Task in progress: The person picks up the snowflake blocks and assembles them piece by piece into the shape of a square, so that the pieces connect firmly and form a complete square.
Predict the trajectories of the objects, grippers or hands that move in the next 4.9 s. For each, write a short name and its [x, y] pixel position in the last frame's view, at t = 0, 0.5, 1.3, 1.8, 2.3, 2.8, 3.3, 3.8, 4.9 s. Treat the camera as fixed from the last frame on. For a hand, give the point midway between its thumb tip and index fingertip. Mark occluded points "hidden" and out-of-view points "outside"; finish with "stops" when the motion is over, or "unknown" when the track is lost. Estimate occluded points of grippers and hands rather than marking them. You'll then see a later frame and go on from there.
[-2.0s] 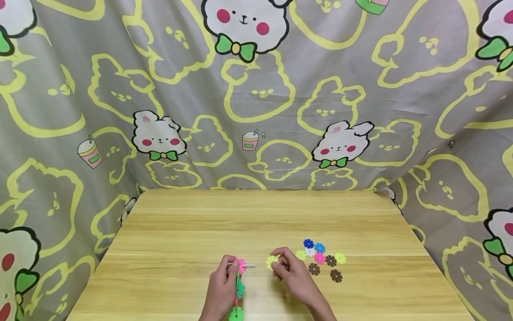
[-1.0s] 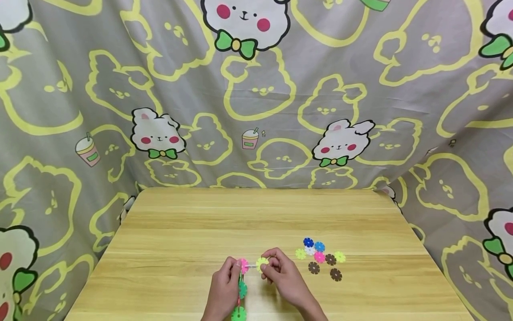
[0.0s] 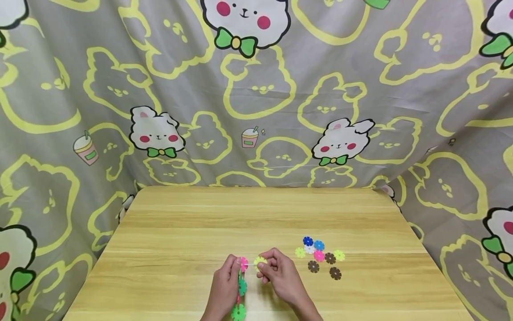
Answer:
multicolored snowflake block assembly: [242, 286] [241, 285] [235, 270] stops
brown snowflake block: [313, 267] [313, 267] [313, 267] [314, 265] [315, 264] [315, 266] [307, 262] [287, 253] [266, 264]
left hand: [242, 265] [242, 260] [251, 263] [250, 262] [249, 261] [250, 261] [251, 262] [252, 262] [253, 266]
right hand: [258, 263] [259, 261] [269, 260] [304, 261] [311, 266] [314, 270] [306, 263] [287, 255] [264, 269]

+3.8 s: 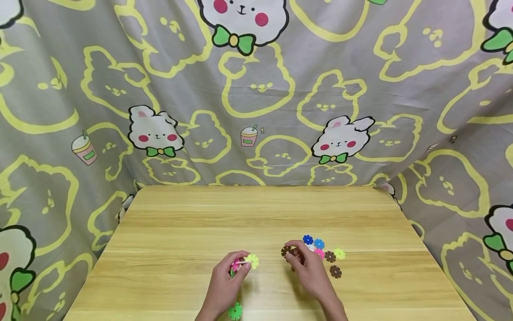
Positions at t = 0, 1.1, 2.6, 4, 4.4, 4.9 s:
brown snowflake block: [287, 252] [266, 263] [263, 263] stops
right hand: [286, 254] [263, 268] [267, 266] [335, 268] [336, 272] [330, 266]

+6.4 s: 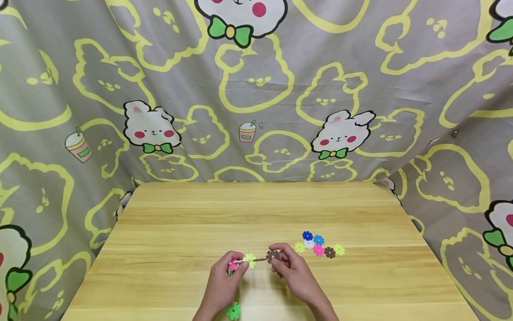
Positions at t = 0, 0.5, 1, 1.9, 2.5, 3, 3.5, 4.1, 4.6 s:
multicolored snowflake block assembly: [232, 268] [234, 270] [235, 268] [274, 300] [265, 302] [257, 298] stops
yellow snowflake block: [249, 260] [252, 261] [251, 258] [258, 279] [249, 280] [239, 274] stops
brown snowflake block: [261, 259] [261, 259] [260, 256] [259, 269] [249, 268] [239, 263] stops
brown snowflake block: [273, 256] [271, 256] [269, 252] [259, 257] [249, 257] [239, 252] stops
brown snowflake block: [329, 252] [329, 252] [329, 252] [329, 252] [329, 252] [330, 251] [330, 249] [330, 254] [313, 253]
left hand: [248, 263] [251, 264] [250, 261] [254, 260] [249, 261] [239, 257] stops
right hand: [269, 256] [268, 258] [268, 252] [259, 252] [267, 253] [312, 244] [329, 250] [332, 255] [312, 254]

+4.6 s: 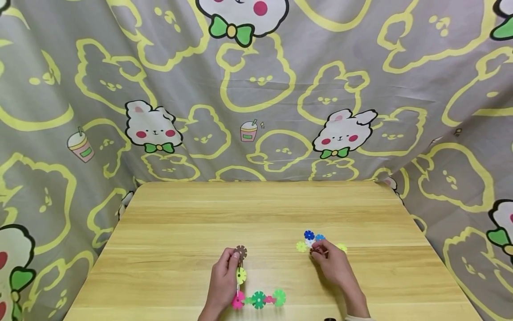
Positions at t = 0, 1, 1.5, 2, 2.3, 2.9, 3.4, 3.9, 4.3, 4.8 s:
brown snowflake block: [240, 264] [245, 266] [247, 268] [247, 268] [250, 268] [249, 266] hidden hidden hidden hidden
brown snowflake block: [241, 252] [246, 255] [248, 255] [249, 257] [251, 257] [250, 255] stops
brown snowflake block: [315, 252] [261, 255] [258, 256] [259, 257] [260, 258] [259, 256] stops
left hand: [240, 257] [246, 259] [246, 261] [247, 262] [249, 261] [249, 259] stops
right hand: [313, 253] [261, 261] [258, 261] [258, 263] [258, 263] [258, 261] [258, 259] [263, 256] [311, 246] [320, 257]

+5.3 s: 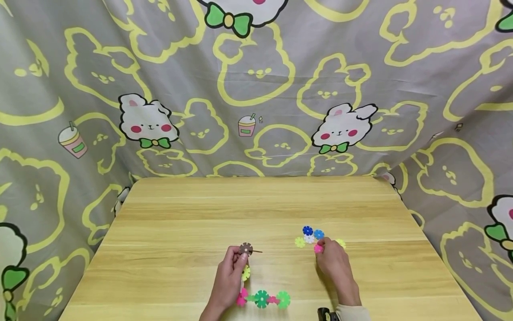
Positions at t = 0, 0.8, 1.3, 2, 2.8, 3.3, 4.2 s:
brown snowflake block: [246, 249] [246, 249] [250, 253] [248, 253] [249, 253] [246, 251] [240, 258]
pink snowflake block: [319, 249] [274, 249] [271, 252] [268, 254] [264, 250] [266, 250] [259, 253]
right hand: [321, 251] [272, 253] [266, 255] [262, 256] [260, 252] [263, 253] [281, 243]

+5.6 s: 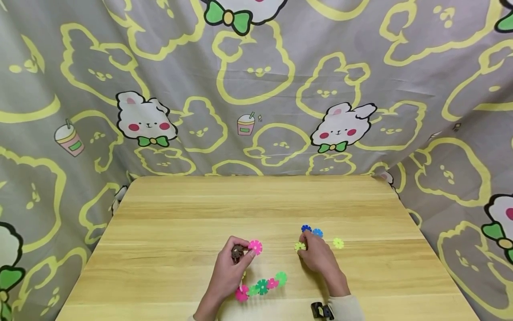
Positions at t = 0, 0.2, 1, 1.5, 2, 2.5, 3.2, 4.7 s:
yellow snowflake block: [300, 247] [290, 243] [275, 243] [270, 247] [270, 250] [273, 247] [273, 247] [266, 245]
right hand: [300, 250] [290, 246] [272, 246] [269, 253] [268, 254] [271, 252] [269, 253] [333, 243]

